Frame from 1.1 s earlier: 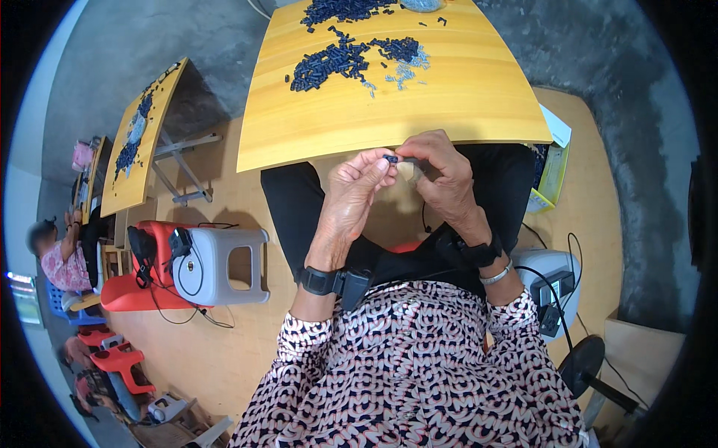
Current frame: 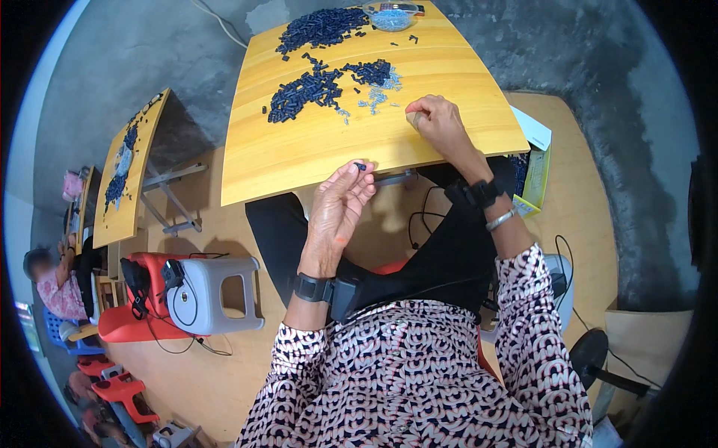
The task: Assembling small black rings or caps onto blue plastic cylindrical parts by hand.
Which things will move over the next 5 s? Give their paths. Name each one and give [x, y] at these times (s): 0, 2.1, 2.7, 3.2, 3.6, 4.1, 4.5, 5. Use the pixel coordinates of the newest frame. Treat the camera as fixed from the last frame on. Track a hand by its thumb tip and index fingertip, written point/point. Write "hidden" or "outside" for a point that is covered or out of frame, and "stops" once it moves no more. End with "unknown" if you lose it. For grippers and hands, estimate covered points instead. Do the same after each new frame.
dark blue plastic cylinder: [360, 167] [345, 168] [353, 173] [366, 179] [368, 182] [373, 190] stops
left hand: [350, 167]/[360, 164] [337, 171]/[347, 167] [344, 176]/[354, 171] [357, 184]/[365, 173] [358, 186]/[369, 176] [363, 190]/[374, 184] stops
right hand: [415, 114]/[412, 112] [379, 148]/[374, 140] [375, 180]/[369, 171] [381, 183]/[379, 175] [382, 193]/[385, 185] [385, 200]/[385, 190] stops

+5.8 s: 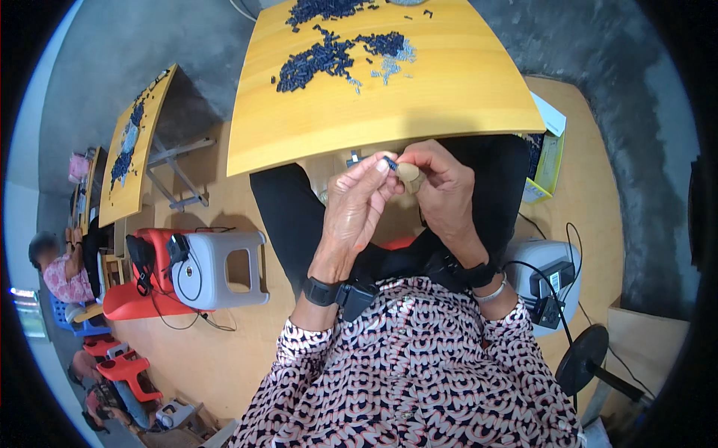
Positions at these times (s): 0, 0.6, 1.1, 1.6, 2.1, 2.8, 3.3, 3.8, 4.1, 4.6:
dark blue plastic cylinder: [390, 164] [373, 140] [362, 151] [357, 154] [358, 154] [358, 152] [377, 165] [377, 168] [377, 170] [372, 166]
small black cap: hidden hidden hidden hidden hidden [377, 137] [387, 155] [384, 163] [385, 166] [390, 162]
left hand: [381, 164]/[394, 156] [362, 143]/[373, 137] [354, 152]/[363, 146] [349, 156]/[357, 148] [349, 156]/[358, 148] [349, 154]/[361, 146] [365, 166]/[377, 159] stops
right hand: [400, 167]/[401, 162] [391, 139]/[388, 133] [381, 57]/[387, 58] [375, 59]/[383, 61] [373, 61]/[374, 62] [390, 132]/[381, 119] [408, 160]/[392, 139] [405, 165]/[392, 149] [410, 171]/[394, 157] [409, 178]/[404, 161]

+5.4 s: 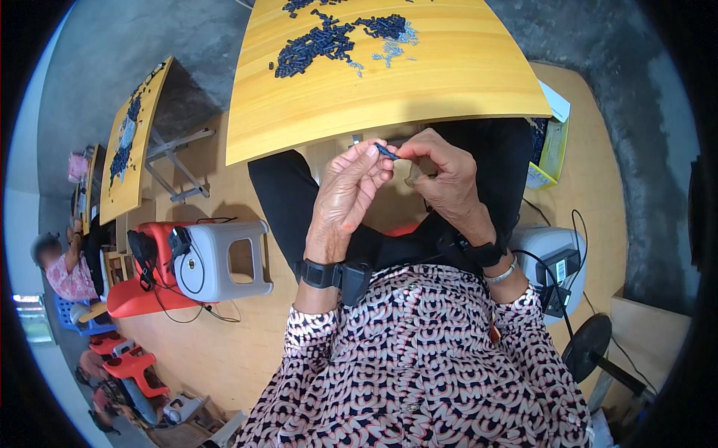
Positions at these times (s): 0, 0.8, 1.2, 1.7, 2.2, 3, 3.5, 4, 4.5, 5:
dark blue plastic cylinder: [383, 150] [385, 156] [388, 159] [385, 154] [391, 159] [398, 161] [399, 167] [403, 155] [406, 150] [405, 149]
left hand: [371, 147]/[384, 144] [374, 153]/[387, 150] [377, 156]/[390, 154] [377, 152]/[389, 148] [380, 156]/[393, 154] [388, 156]/[398, 160] [388, 161]/[400, 165] [387, 160]/[398, 152] [410, 174]/[404, 132] [411, 169]/[405, 131]
right hand: [405, 166]/[404, 152] [415, 182]/[407, 162] [414, 188]/[407, 169] [409, 167]/[402, 157] [411, 162]/[406, 153] [424, 169]/[392, 147] [413, 173]/[395, 154] [418, 164]/[401, 146] [409, 163]/[405, 138] [405, 165]/[404, 136]

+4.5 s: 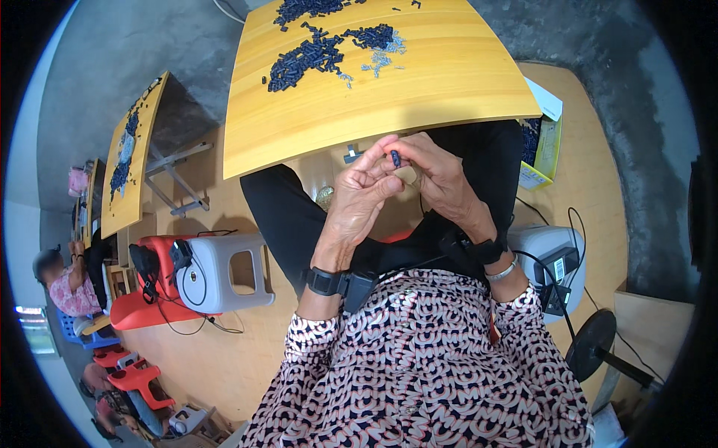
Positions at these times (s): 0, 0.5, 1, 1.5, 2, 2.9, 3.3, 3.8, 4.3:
dark blue plastic cylinder: [396, 158] [395, 157] [396, 157] [400, 161] [414, 147] hidden hidden hidden hidden
left hand: [400, 181]/[394, 140] [401, 176]/[395, 139] [397, 174]/[395, 142] [406, 180]/[401, 145] [412, 169]/[408, 137] [377, 158]/[383, 140] [355, 150]/[363, 135] [337, 156]/[345, 141] [336, 155]/[344, 140]
right hand: [399, 170]/[394, 146] [395, 173]/[393, 144] [400, 166]/[394, 146] [402, 173]/[397, 151] [416, 158]/[413, 138] [572, 106]/[578, 94] [372, 54]/[366, 49] [346, 53]/[335, 49] [351, 55]/[345, 52]

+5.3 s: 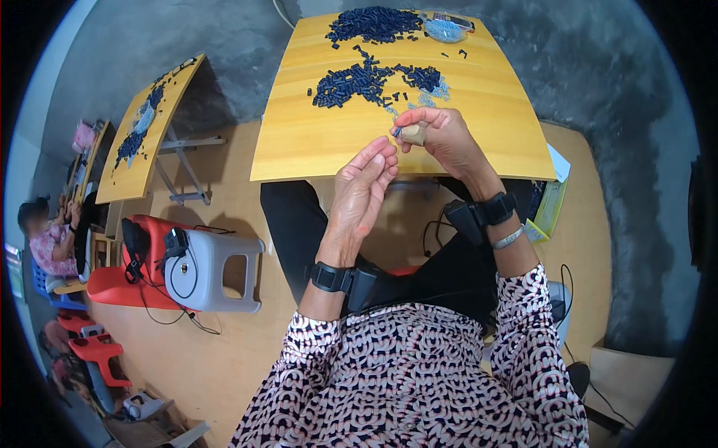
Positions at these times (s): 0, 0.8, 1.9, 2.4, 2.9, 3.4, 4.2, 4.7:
small dark plastic piece: [397, 132] [387, 156] [407, 117] stops
left hand: [381, 157]/[386, 141] [379, 160]/[387, 154] [372, 160]/[377, 150] [363, 166]/[368, 155] [361, 166]/[366, 155] [359, 172]/[363, 161] [386, 179]/[393, 167] [394, 183]/[401, 172]
right hand: [404, 131]/[397, 125] [397, 153]/[392, 150] [410, 102]/[406, 102] [380, 95]/[379, 92] [371, 98]/[364, 95] [363, 122]/[367, 124] [407, 181]/[402, 167] [414, 188]/[413, 171]

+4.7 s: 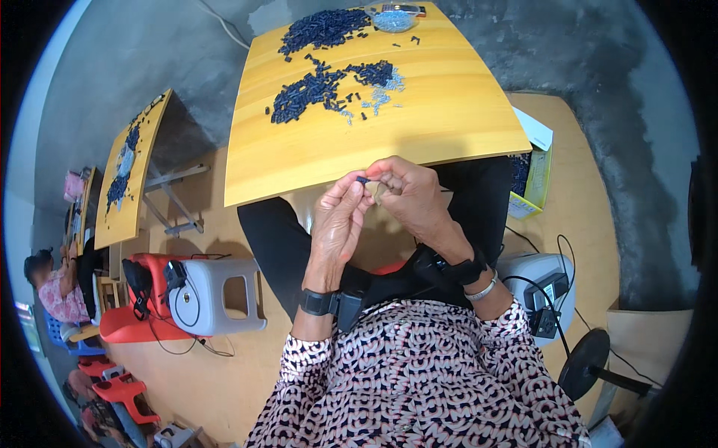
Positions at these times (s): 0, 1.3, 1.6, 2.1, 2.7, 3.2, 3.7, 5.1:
dark blue plastic cylinder: [362, 180] [349, 142] [350, 143] [351, 143] [348, 149] [353, 168] [367, 187] [380, 200]
left hand: [356, 185]/[363, 173] [343, 143]/[351, 139] [343, 143]/[352, 139] [344, 143]/[354, 140] [343, 151]/[350, 144] [346, 172]/[351, 162] [357, 190]/[363, 177] [371, 204]/[380, 189]
right hand: [378, 186]/[373, 170] [417, 89]/[413, 88] [413, 88]/[413, 88] [422, 90]/[424, 92] [425, 92]/[419, 88] [393, 166]/[382, 155] [383, 196]/[385, 183] [403, 208]/[399, 193]

